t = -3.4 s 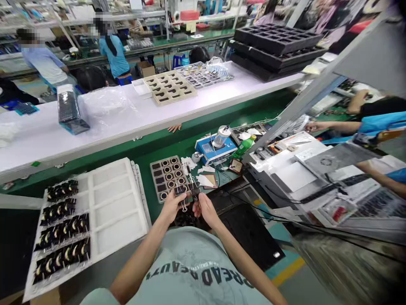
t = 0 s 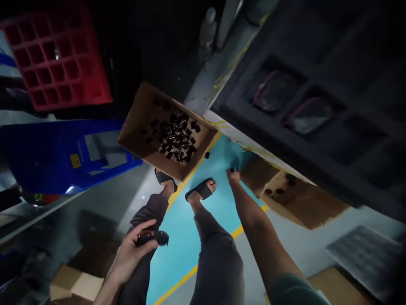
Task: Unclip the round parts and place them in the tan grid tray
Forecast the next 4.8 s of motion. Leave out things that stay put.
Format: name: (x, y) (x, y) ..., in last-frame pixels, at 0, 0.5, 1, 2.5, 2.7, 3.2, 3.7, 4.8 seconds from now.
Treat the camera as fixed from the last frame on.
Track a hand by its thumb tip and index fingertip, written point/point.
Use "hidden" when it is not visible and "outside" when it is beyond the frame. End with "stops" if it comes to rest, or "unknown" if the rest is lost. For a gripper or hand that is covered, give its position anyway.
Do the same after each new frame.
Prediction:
round rose-gold watch case: (160, 238) (158, 240) outside hidden hidden hidden hidden hidden
round rose-gold watch case: (145, 238) (142, 238) outside hidden hidden hidden hidden hidden
left hand: (158, 243)/(155, 224) (153, 240)/(153, 222) outside unknown
right hand: (228, 169)/(232, 166) (207, 160)/(207, 159) (147, 260)/(156, 228) unknown

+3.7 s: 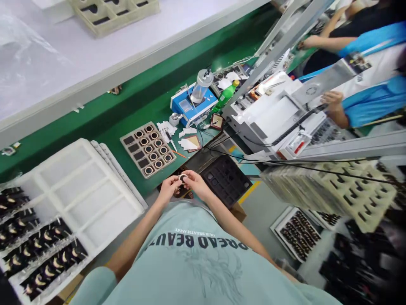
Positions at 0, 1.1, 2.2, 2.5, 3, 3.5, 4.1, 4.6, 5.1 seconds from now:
round rose-gold watch case: (183, 178) (167, 182) (144, 166) stops
round rose-gold watch case: (178, 181) (153, 190) (138, 185) (136, 180) (143, 171) (141, 162) (140, 161) (140, 162) (138, 158)
left hand: (183, 181)/(182, 182) (159, 181)/(159, 183) (139, 184)/(137, 182) (137, 178)/(135, 177) (137, 167)/(137, 168) (140, 161)/(140, 162) (150, 179)/(151, 178) (148, 180)/(149, 180) (163, 195)/(165, 195)
right hand: (184, 177)/(182, 175) (166, 188)/(162, 181) (147, 168)/(149, 165) (145, 166)/(146, 162) (140, 165)/(139, 165) (142, 160)/(141, 161) (142, 160)/(144, 159) (143, 163)/(145, 163) (146, 164)/(145, 161)

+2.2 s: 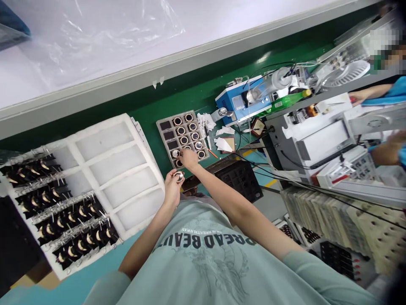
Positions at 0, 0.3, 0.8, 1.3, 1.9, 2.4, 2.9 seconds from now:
round rose-gold watch case: (179, 176) (176, 169) (180, 160) (176, 149) (173, 147) (173, 148) (174, 143)
left hand: (179, 175)/(176, 172) (175, 167)/(172, 165) (174, 155)/(173, 155) (175, 147)/(174, 148) (192, 172)/(191, 171) (190, 174)/(191, 174) (200, 191)/(201, 192)
right hand: (179, 156)/(181, 153) (178, 153)/(179, 150) (176, 152)/(175, 153) (176, 146)/(174, 147) (174, 146)/(176, 145) (176, 150)/(176, 150) (182, 152)/(179, 148)

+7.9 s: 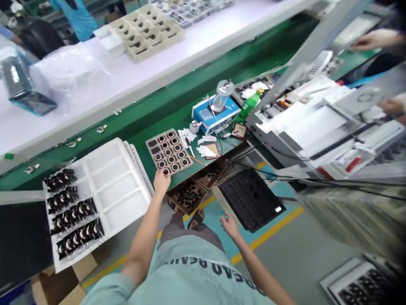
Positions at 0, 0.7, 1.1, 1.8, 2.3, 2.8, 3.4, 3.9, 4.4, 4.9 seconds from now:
round rose-gold watch case: hidden (87, 216) (96, 196) (170, 182) (169, 172) (185, 174) (199, 191) (202, 195) (185, 199) (213, 183)
round rose-gold watch case: hidden hidden (99, 203) (162, 184) (161, 176) (176, 175) (190, 189) (194, 193) (175, 198) (208, 180)
left hand: (170, 175)/(169, 171) (92, 217)/(91, 219) (100, 196)/(107, 199) (169, 183)/(167, 178) (172, 177)/(169, 173) (187, 176)/(181, 174) (199, 196)/(192, 184) (203, 201)/(198, 188) (185, 199)/(183, 194) (213, 174)/(213, 177)
right hand: (222, 218)/(224, 216) (195, 192)/(197, 190) (161, 184)/(161, 186) (174, 183)/(178, 188) (174, 197)/(176, 189) (188, 201)/(190, 195) (198, 179)/(195, 177) (195, 183)/(193, 185) (191, 193)/(192, 184) (222, 180)/(225, 174)

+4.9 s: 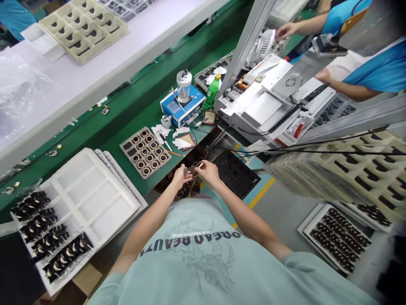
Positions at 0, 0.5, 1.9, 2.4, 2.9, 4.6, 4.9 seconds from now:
round rose-gold watch case: (188, 174) (190, 164) (136, 163) (136, 162) stops
round rose-gold watch case: (185, 172) (186, 163) (129, 207) (120, 211) (111, 210) hidden (129, 156)
left hand: (187, 166)/(189, 168) (190, 155)/(189, 157) (132, 201)/(137, 198) (125, 205)/(130, 203) (112, 200)/(116, 201) (118, 199)/(123, 197) (119, 200)/(123, 198)
right hand: (196, 169)/(198, 163) (209, 162)/(210, 158) (135, 159)/(136, 159) (137, 159)/(135, 159) (128, 168)/(131, 165) unknown

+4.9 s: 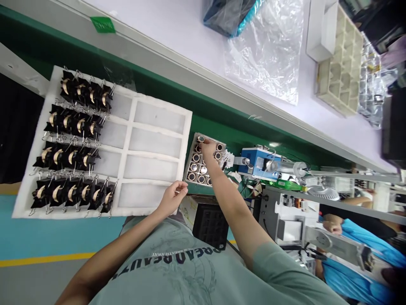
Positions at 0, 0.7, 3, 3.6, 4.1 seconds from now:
left hand: (188, 189)/(188, 188) (188, 191)/(188, 189) (208, 171)/(207, 168) (209, 203)/(211, 201) (204, 207)/(206, 206)
right hand: (201, 140)/(202, 139) (200, 148)/(203, 150) (198, 154)/(203, 154) (200, 153)/(203, 154) (202, 148)/(205, 146)

